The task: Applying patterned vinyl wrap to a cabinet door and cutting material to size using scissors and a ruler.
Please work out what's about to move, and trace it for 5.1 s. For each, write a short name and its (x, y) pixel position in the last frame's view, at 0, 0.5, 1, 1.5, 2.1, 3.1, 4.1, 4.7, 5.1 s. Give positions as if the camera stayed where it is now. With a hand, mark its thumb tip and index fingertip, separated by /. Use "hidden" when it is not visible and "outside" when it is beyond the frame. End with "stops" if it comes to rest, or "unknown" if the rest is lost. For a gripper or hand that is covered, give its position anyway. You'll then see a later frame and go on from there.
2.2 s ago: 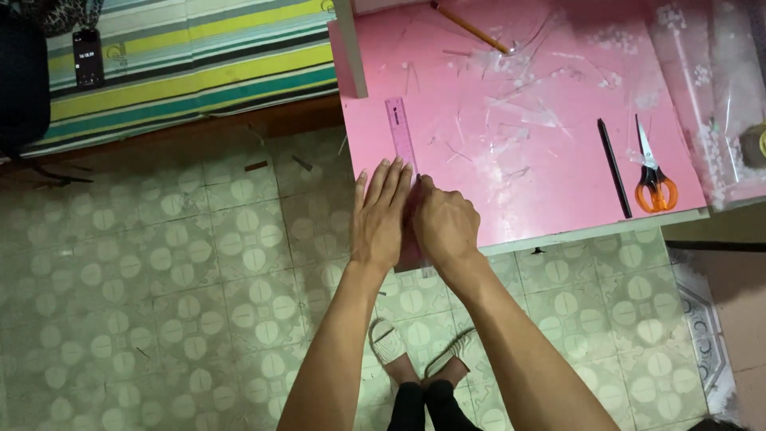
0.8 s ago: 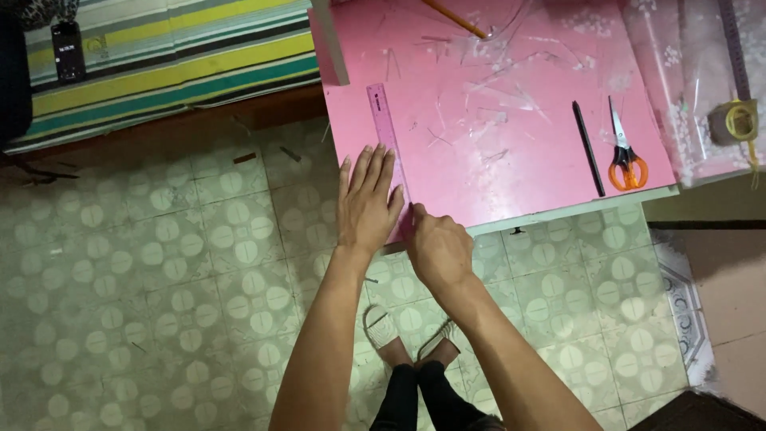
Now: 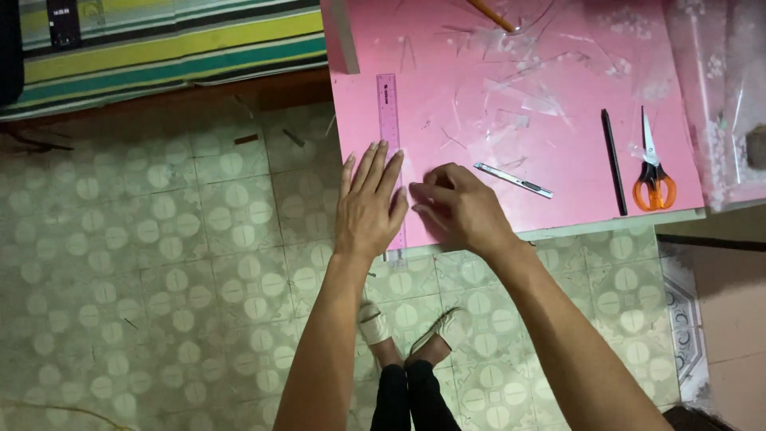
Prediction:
left hand: (401, 187)/(402, 152) (408, 189)/(403, 151) (411, 195)/(403, 152) (413, 200)/(403, 152) (414, 203)/(402, 151) (414, 203)/(409, 154) (412, 196)/(401, 149) (400, 188)/(388, 146) (398, 186)/(363, 144)
right hand: (421, 206)/(415, 188) (420, 196)/(415, 192) (422, 206)/(417, 201) (423, 208)/(419, 196) (420, 204)/(420, 197) (423, 195)/(425, 193) (421, 172)/(419, 165) (465, 145)/(463, 146) (408, 186)/(415, 170)

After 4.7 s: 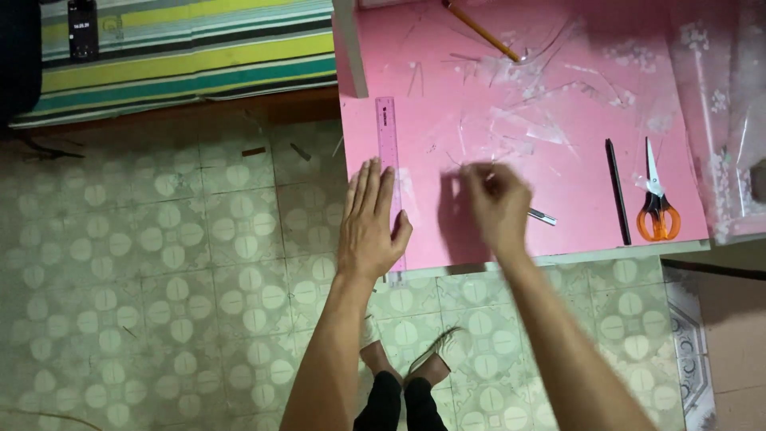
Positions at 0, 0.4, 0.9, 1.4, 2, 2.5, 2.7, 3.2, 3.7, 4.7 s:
pink plastic ruler: (390, 189) (384, 189) (323, 229) (380, 233) (419, 210) (418, 205) stops
slim silver utility knife: (534, 213) (534, 213) (534, 213) (534, 213) (516, 214) (469, 207) (470, 205) (464, 204) (440, 208) (462, 215)
small frosted floral vinyl piece: (402, 193) (402, 193) (394, 208) (405, 198) stops
left hand: (403, 211)/(393, 170) (401, 209)/(368, 167) (323, 262)/(332, 267) (392, 259)/(386, 258) (427, 224)/(416, 183) (422, 219)/(419, 180) stops
right hand: (468, 171)/(466, 172) (411, 209)/(419, 194) (423, 203)/(411, 193) (463, 193)/(464, 179) (507, 219)/(506, 206) (466, 211)/(466, 196) (463, 211)/(466, 195) (456, 210)/(458, 193) (433, 215)/(437, 185) (455, 215)/(458, 188)

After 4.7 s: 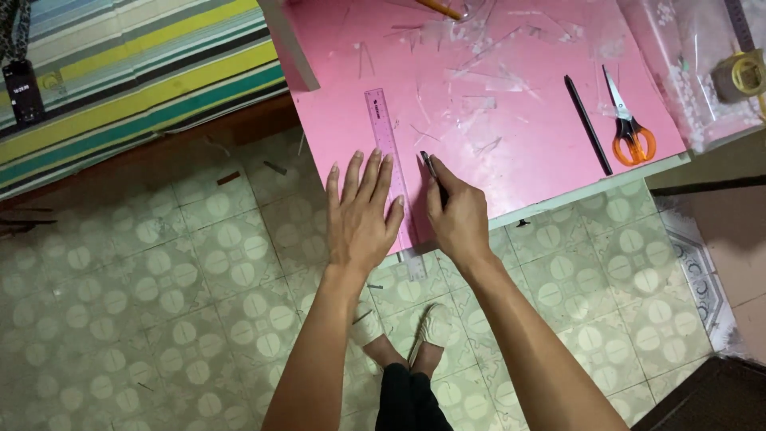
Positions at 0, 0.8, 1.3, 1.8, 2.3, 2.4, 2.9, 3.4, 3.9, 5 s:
slim silver utility knife: (436, 178) (406, 175) (407, 189) (411, 204) (410, 215) (414, 218) (423, 179) (483, 106) (413, 158) (517, 171)
small frosted floral vinyl piece: (378, 178) (378, 178) (378, 178) (378, 178) (378, 178) (378, 178) (378, 178) (378, 178) (378, 178) (454, 159)
left hand: (403, 196)/(392, 157) (382, 207)/(391, 159) (380, 202)/(391, 159) (404, 198)/(391, 159) (405, 198)/(391, 158) (404, 199)/(391, 158) (386, 198)/(389, 159) (396, 197)/(382, 160) (391, 198)/(371, 159) (408, 195)/(386, 161)
right hand: (433, 185)/(430, 158) (403, 192)/(404, 165) (413, 210)/(411, 188) (419, 223)/(416, 201) (421, 247)/(416, 211) (425, 250)/(420, 214) (411, 194)/(406, 173) (469, 123)/(463, 108) (405, 179)/(401, 161) (467, 176)/(488, 155)

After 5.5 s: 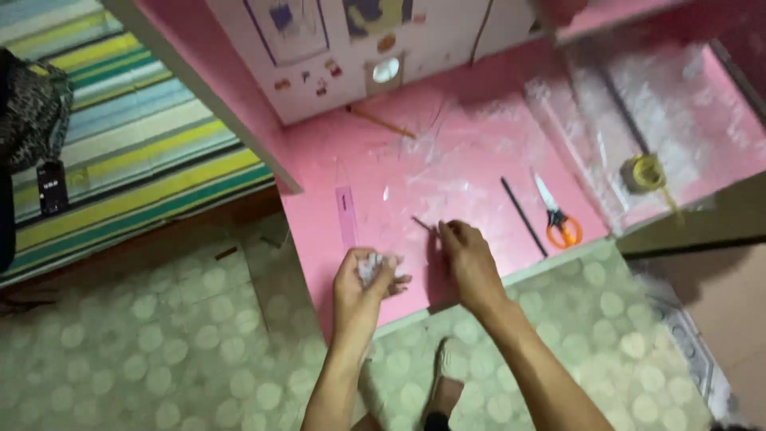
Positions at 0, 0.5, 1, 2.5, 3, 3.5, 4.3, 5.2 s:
slim silver utility knife: (433, 231) (452, 234) stops
orange-handled scissors: (555, 214) (557, 211) (589, 220) hidden hidden hidden hidden hidden
small frosted floral vinyl piece: (378, 268) (459, 287) (513, 245) hidden hidden hidden hidden hidden
left hand: (393, 259)/(382, 256) (475, 287)/(465, 277) (522, 261)/(420, 183) unknown
right hand: (444, 228)/(444, 227) (565, 229)/(572, 222) (607, 220)/(604, 202) unknown

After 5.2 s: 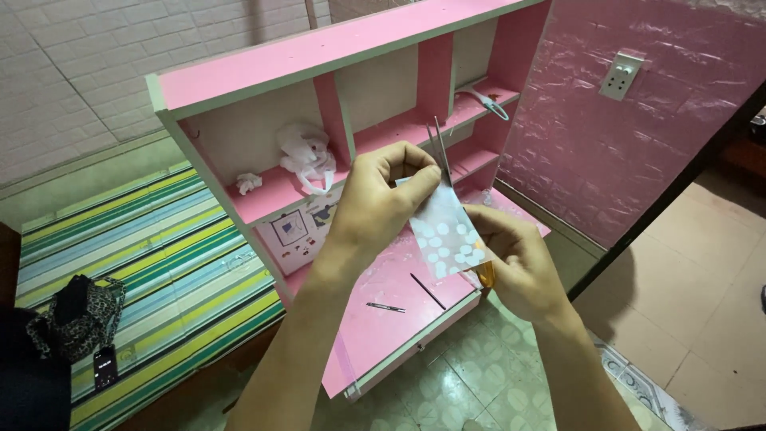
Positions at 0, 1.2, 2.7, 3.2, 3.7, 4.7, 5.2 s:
orange-handled scissors: (452, 194) (424, 270) hidden hidden hidden (380, 329) (390, 348)
small frosted floral vinyl piece: (444, 230) (371, 222) (695, 197) outside outside (298, 303) (301, 269)
left hand: (438, 176)/(445, 176) (341, 194)/(343, 188) (660, 194)/(653, 192) outside outside (291, 291)/(289, 286) (304, 254)/(307, 252)
right hand: (459, 237)/(432, 205) (422, 286)/(424, 272) (719, 216)/(722, 215) outside outside (385, 337)/(387, 331) (399, 357)/(388, 348)

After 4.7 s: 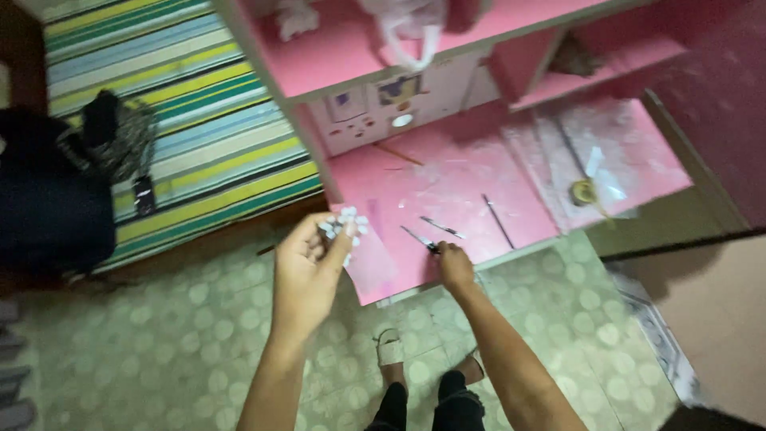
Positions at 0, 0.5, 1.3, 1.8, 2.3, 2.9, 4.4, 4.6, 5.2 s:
orange-handled scissors: (432, 247) (442, 278) hidden hidden hidden hidden hidden outside (473, 236)
small frosted floral vinyl piece: (360, 248) (379, 216) hidden hidden hidden hidden hidden hidden (465, 189)
left hand: (353, 229)/(351, 218) (391, 195)/(393, 187) unknown
right hand: (436, 257)/(439, 250) (450, 291)/(439, 277) unknown

